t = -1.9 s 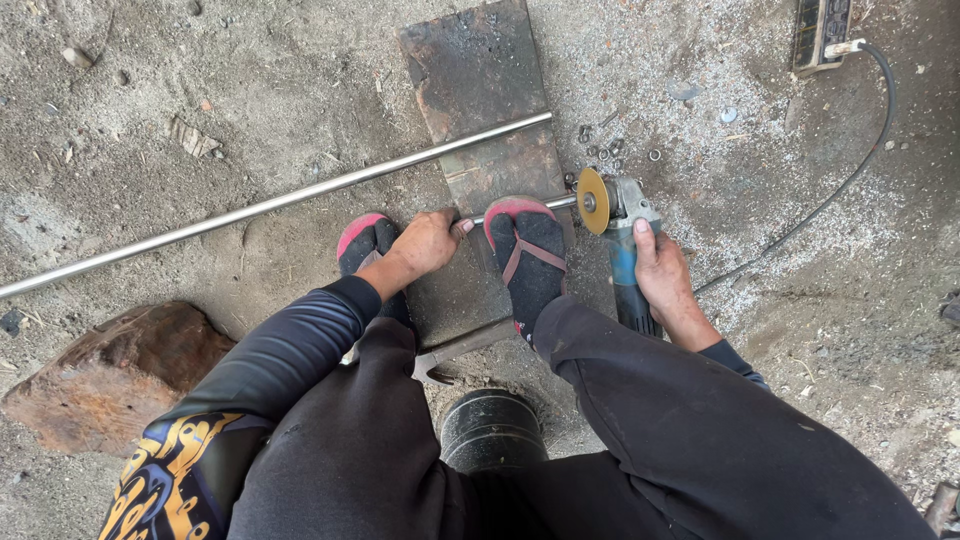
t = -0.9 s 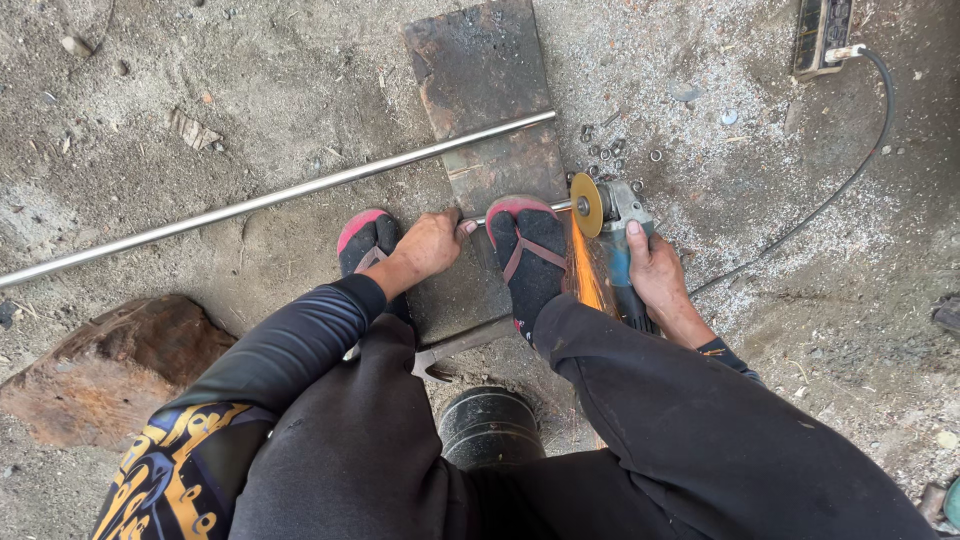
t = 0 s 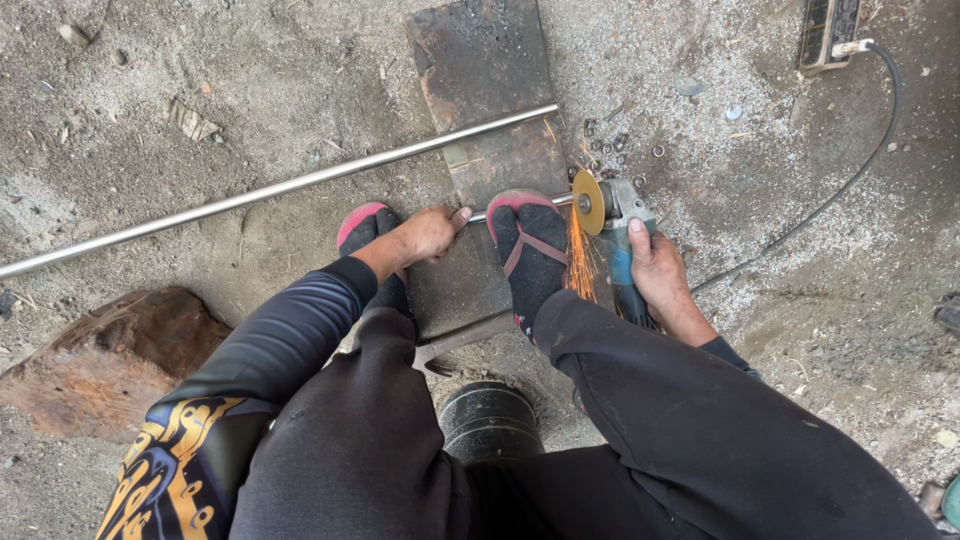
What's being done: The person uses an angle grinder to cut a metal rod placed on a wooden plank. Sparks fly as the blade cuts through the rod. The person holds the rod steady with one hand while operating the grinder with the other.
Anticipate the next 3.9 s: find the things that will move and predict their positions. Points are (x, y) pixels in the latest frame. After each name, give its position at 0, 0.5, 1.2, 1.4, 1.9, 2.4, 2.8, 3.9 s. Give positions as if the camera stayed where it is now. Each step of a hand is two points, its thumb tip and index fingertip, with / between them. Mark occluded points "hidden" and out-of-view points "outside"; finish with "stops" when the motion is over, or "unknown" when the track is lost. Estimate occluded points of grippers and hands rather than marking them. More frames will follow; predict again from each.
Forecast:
left hand: (473, 208)/(456, 238) (472, 214)/(457, 221) (473, 214)/(460, 223) (473, 217)/(461, 218) (467, 206)/(456, 232) (472, 215)/(456, 220) stops

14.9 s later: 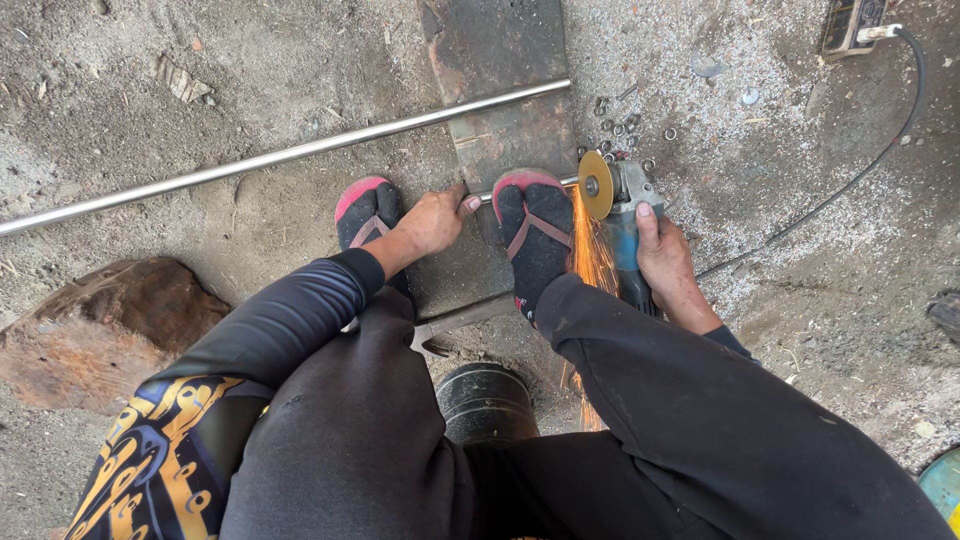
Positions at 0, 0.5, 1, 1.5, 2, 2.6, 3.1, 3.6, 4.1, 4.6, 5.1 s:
blue angle grinder with yellow disc: (626, 225) (627, 226) (625, 227) (627, 225) (627, 227) (620, 233) (632, 226) (628, 223) (655, 204) stops
short steel rod: (522, 192) (522, 193) (522, 193) (522, 190) (522, 192) (520, 193) (527, 186) (526, 186) (534, 184) (532, 162) (548, 138)
left hand: (477, 199)/(463, 201) (478, 204)/(463, 200) (475, 192)/(461, 214) (478, 198)/(464, 191) (478, 201)/(466, 201) (477, 209)/(465, 204) (482, 197)/(459, 204) (486, 198)/(459, 206) (475, 174)/(490, 151) (478, 181)/(483, 162) (537, 159)/(541, 112)
right hand: (644, 207)/(636, 229) (645, 207)/(635, 228) (642, 207)/(634, 229) (647, 207)/(634, 224) (644, 207)/(637, 221) (636, 212)/(632, 229) (654, 206)/(636, 230) (652, 203)/(633, 221) (688, 181)/(650, 201) (694, 183)/(649, 200) (686, 184)/(645, 199)

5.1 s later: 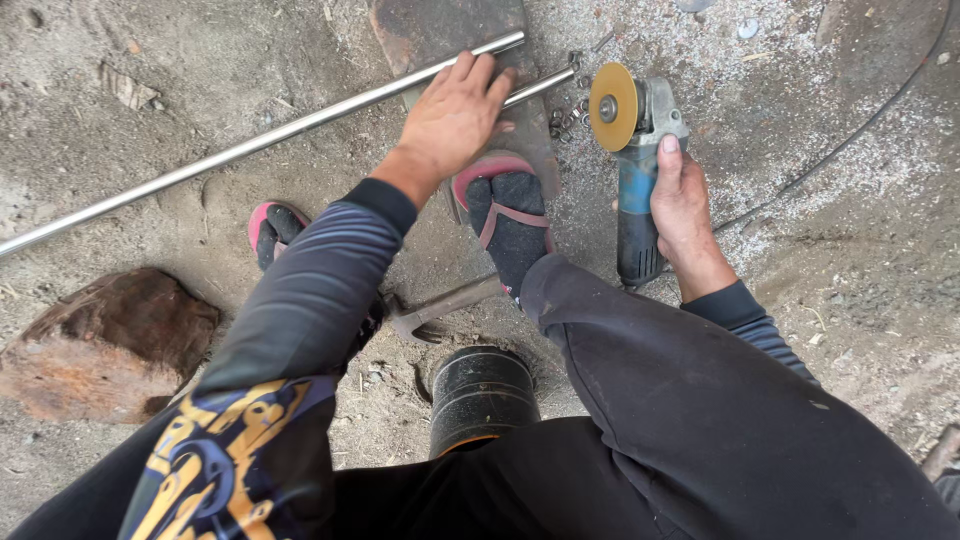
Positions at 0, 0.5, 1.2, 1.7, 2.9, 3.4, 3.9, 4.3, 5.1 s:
left hand: (506, 123)/(505, 68) (519, 106)/(521, 87) (521, 125)/(548, 81) (544, 111)/(555, 83) stops
right hand: (673, 136)/(632, 157) (675, 130)/(636, 152) (666, 128)/(635, 146) (666, 124)/(637, 142) (664, 117)/(639, 136) (667, 124)/(642, 144) (668, 120)/(639, 146) (669, 122)/(645, 143) (670, 124)/(641, 150)

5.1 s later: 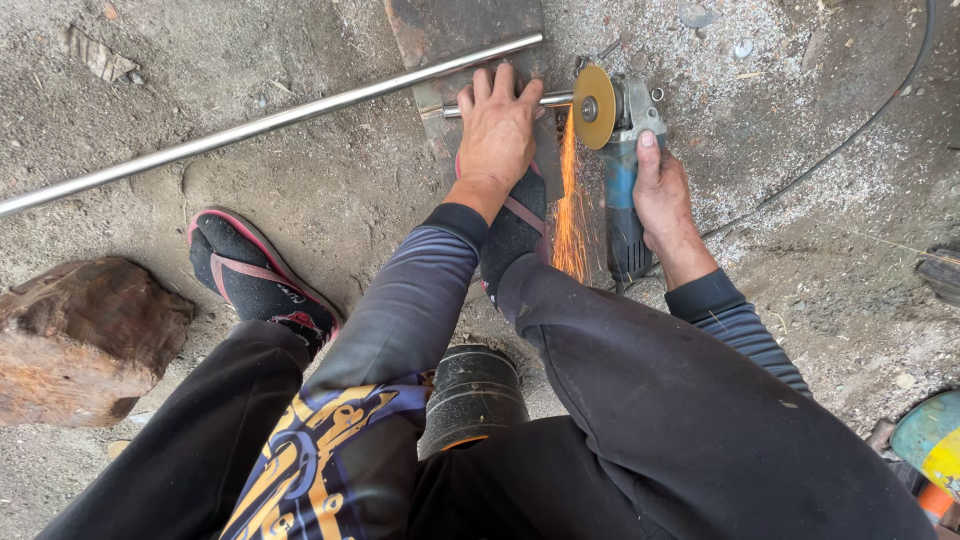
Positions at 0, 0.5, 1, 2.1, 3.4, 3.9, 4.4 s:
blue angle grinder with yellow disc: (621, 166) (621, 169) (617, 171) (620, 167) (597, 287) (586, 385) (622, 213)
short steel rod: (510, 105) (509, 107) (509, 107) (509, 108) (499, 234) (495, 344) (508, 158)
left hand: (532, 116)/(538, 87) (521, 122)/(535, 85) (522, 120)/(536, 86) (534, 119)/(534, 81) (520, 241)/(521, 212) (516, 351)/(511, 324) (529, 170)/(523, 144)
right hand: (650, 137)/(622, 161) (649, 140)/(622, 158) (645, 139)/(622, 162) (648, 136)/(620, 161) (615, 256)/(607, 267) (603, 363)/(598, 397) (648, 189)/(628, 211)

